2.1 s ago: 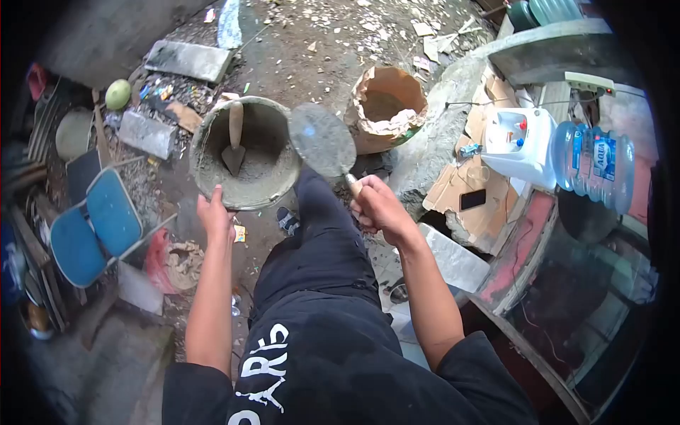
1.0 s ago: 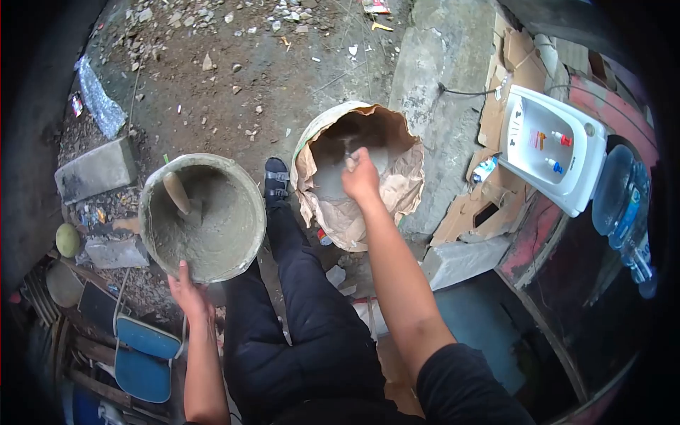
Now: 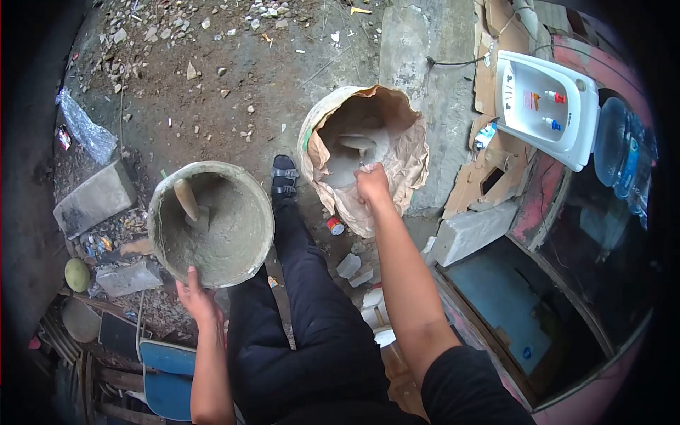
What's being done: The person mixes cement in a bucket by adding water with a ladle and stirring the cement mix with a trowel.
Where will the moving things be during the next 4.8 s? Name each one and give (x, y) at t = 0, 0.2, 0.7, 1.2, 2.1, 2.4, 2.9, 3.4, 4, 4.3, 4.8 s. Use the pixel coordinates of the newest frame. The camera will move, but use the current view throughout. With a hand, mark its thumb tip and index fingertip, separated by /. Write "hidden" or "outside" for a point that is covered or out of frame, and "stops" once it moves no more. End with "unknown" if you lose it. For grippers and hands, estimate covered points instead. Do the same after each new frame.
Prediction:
cement-stained grey mixing bucket: (210, 224) (210, 223) (207, 221) (212, 209) (220, 200) (220, 201) (218, 204) (217, 197) (207, 203) (199, 206) (200, 196)
large oval-bladed trowel: (358, 146) (382, 143) (366, 148) (372, 137) (352, 146) (346, 150) (343, 142) (342, 138) (355, 136) (356, 138) (376, 144)
left hand: (191, 268)/(185, 260) (190, 267)/(184, 259) (186, 265)/(179, 257) (185, 251)/(180, 243) (195, 240)/(189, 234) (197, 242)/(191, 236) (196, 243)/(191, 238) (193, 239)/(186, 231) (181, 254)/(175, 243) (170, 257)/(165, 246) (166, 252)/(163, 241)
right hand: (354, 171)/(364, 173) (372, 162)/(370, 167) (365, 157)/(360, 159) (357, 155)/(362, 160) (346, 153)/(341, 161) (339, 159)/(332, 166) (338, 148)/(333, 160) (340, 146)/(333, 156) (353, 151)/(345, 163) (355, 158)/(345, 171) (374, 174)/(361, 188)

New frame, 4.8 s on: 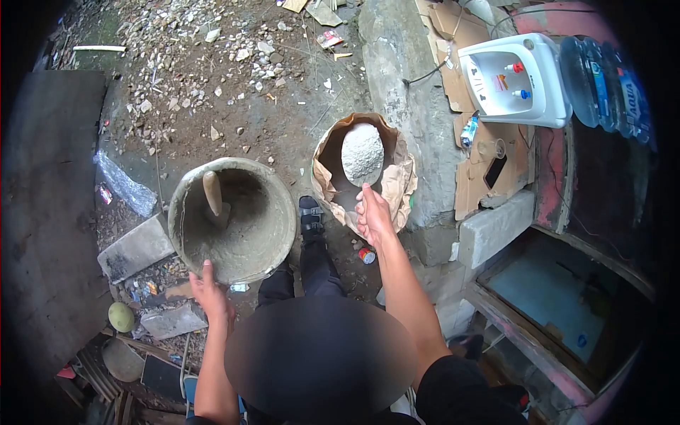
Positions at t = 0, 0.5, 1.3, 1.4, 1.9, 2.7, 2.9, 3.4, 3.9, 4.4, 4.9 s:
cement-stained grey mixing bucket: (233, 220) (238, 197) (252, 183) (250, 184) (243, 195) (222, 197) (218, 197) (202, 206) (139, 212) (155, 211) (154, 230)
large oval-bladed trowel: (362, 159) (369, 168) (358, 173) (338, 174) (252, 196) (246, 186) (314, 154) (363, 169) (349, 184) (354, 164) (350, 162)
left hand: (207, 263)/(205, 257) (210, 240)/(207, 236) (217, 220)/(214, 214) (215, 219)/(211, 210) (204, 223)/(203, 214) (195, 232)/(193, 225) (190, 235)/(188, 230) (188, 245)/(184, 244) (141, 247)/(148, 246) (163, 248)/(168, 246) (165, 268)/(169, 265)
right hand: (367, 184)/(360, 198) (376, 201)/(371, 216) (390, 219)/(387, 240) (380, 219)/(381, 240) (296, 205)/(309, 196) (299, 214)/(300, 210) (356, 214)/(346, 210) (351, 187)/(351, 194) (331, 200)/(330, 201) (344, 168)/(341, 174) (345, 165)/(340, 170)

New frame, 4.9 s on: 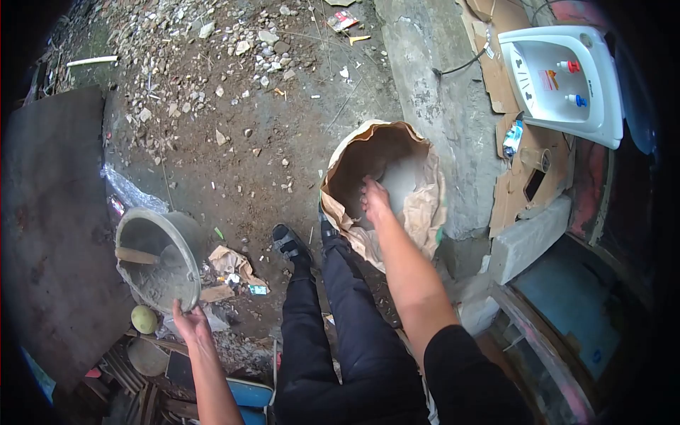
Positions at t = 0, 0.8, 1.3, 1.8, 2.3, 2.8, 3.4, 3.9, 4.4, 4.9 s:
cement-stained grey mixing bucket: (159, 260) (174, 254) (189, 236) (214, 216) (231, 227) (212, 238) (201, 242) (189, 255) (94, 304) (48, 198)
large oval-bladed trowel: (373, 171) (380, 169) (379, 202) (395, 223) (310, 256) (213, 257) (211, 267) (196, 278) (68, 361) hidden
left hand: (175, 298)/(180, 293) (182, 299)/(184, 291) (184, 289)/(183, 281) (196, 272)/(194, 263) (201, 272)/(199, 260) (185, 279)/(184, 270) (183, 286)/(181, 276) (181, 302)/(178, 292) (106, 348)/(103, 337) (48, 263)/(52, 258)
right hand: (366, 176)/(362, 180) (379, 185)/(372, 188) (385, 240)/(374, 238) (407, 274)/(393, 267) (375, 326)/(362, 313) (285, 302)/(276, 279) (258, 282)/(262, 274) (268, 329)/(270, 299) (121, 413)/(108, 388) (24, 268)/(39, 238)

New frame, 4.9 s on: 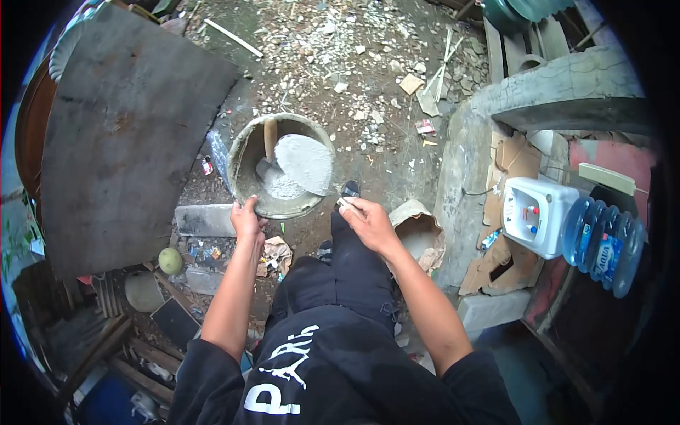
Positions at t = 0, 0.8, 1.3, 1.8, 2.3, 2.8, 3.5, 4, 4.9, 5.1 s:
cement-stained grey mixing bucket: (278, 166) (260, 28) outside outside hidden hidden outside outside outside outside
large oval-bladed trowel: (308, 168) outside outside hidden outside stops
left hand: (254, 196)/(250, 193) (240, 52)/(236, 55) outside outside unknown
right hand: (342, 211)/(341, 204) (386, 9)/(380, 14) outside unknown

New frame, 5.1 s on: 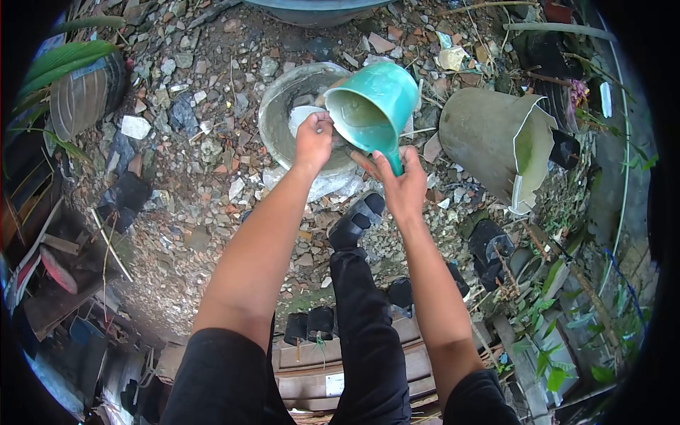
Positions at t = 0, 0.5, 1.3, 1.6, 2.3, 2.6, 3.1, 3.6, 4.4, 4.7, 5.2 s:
cement-stained grey mixing bucket: (306, 119) (306, 119) (306, 119) (306, 119) (314, 116) (315, 117) (320, 120) stops
large oval-bladed trowel: (300, 119) (300, 119) (300, 119) (300, 119) (300, 119) (300, 119) (300, 119) (300, 119) (300, 119) (315, 169) (302, 151)
small pointed trowel with wooden handle: (336, 85) (336, 85) (336, 85) (336, 85) (336, 85) (336, 85) (336, 85) (336, 85) (337, 87) (328, 93) (306, 89)
teal plastic water ladle: (373, 107) (356, 113) (387, 120) (446, 12) outside outside outside (425, 96) (415, 96) stops
left hand: (329, 122)/(332, 115) (327, 129)/(332, 121) (304, 136)/(313, 130) (283, 156)/(285, 146) (277, 142)/(256, 131) (276, 145)/(257, 134) (266, 148)/(258, 128) (291, 90)/(284, 71) (334, 103)/(332, 84) (326, 109)/(322, 91) (307, 110)/(302, 90)
right hand: (379, 155)/(390, 162) (362, 168)/(379, 174) (380, 169)/(386, 171) (446, 123)/(447, 107) outside outside (572, 99)/(522, 83) (427, 133)/(427, 135) (363, 150)/(374, 136) (346, 163)/(361, 152) (369, 146)/(375, 138)

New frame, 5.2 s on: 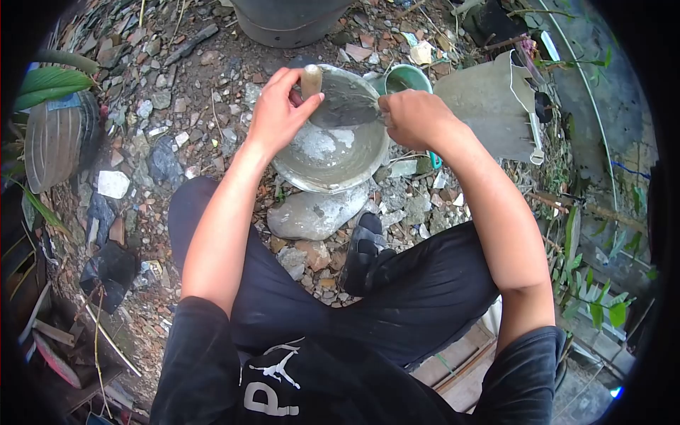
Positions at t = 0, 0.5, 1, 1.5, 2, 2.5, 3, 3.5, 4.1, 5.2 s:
large oval-bladed trowel: (348, 104) (337, 135) (326, 109) (332, 103) (329, 113) (331, 123) (334, 129) (324, 107) (333, 117) (304, 95)
small pointed trowel with wooden handle: (310, 85) (294, 99) (286, 96) (286, 93) (289, 93) (285, 91) (282, 88) (282, 91) (330, 86) (336, 134)
left hand: (321, 98)/(310, 80) (301, 109)/(290, 92) (297, 104)/(288, 96) (297, 101)/(286, 95) (298, 101)/(284, 91) (294, 97)/(280, 89) (292, 96)/(279, 90) (292, 99)/(280, 91) (335, 136)/(334, 113) (297, 88)/(323, 59)
right hand: (393, 127)/(395, 120) (382, 130)/(370, 123) (377, 114)/(366, 104) (386, 120)/(370, 106) (379, 129)/(366, 117) (383, 134)/(372, 122) (377, 133)/(368, 126) (366, 117)/(355, 107) (335, 98)/(326, 89) (361, 137)/(363, 128)

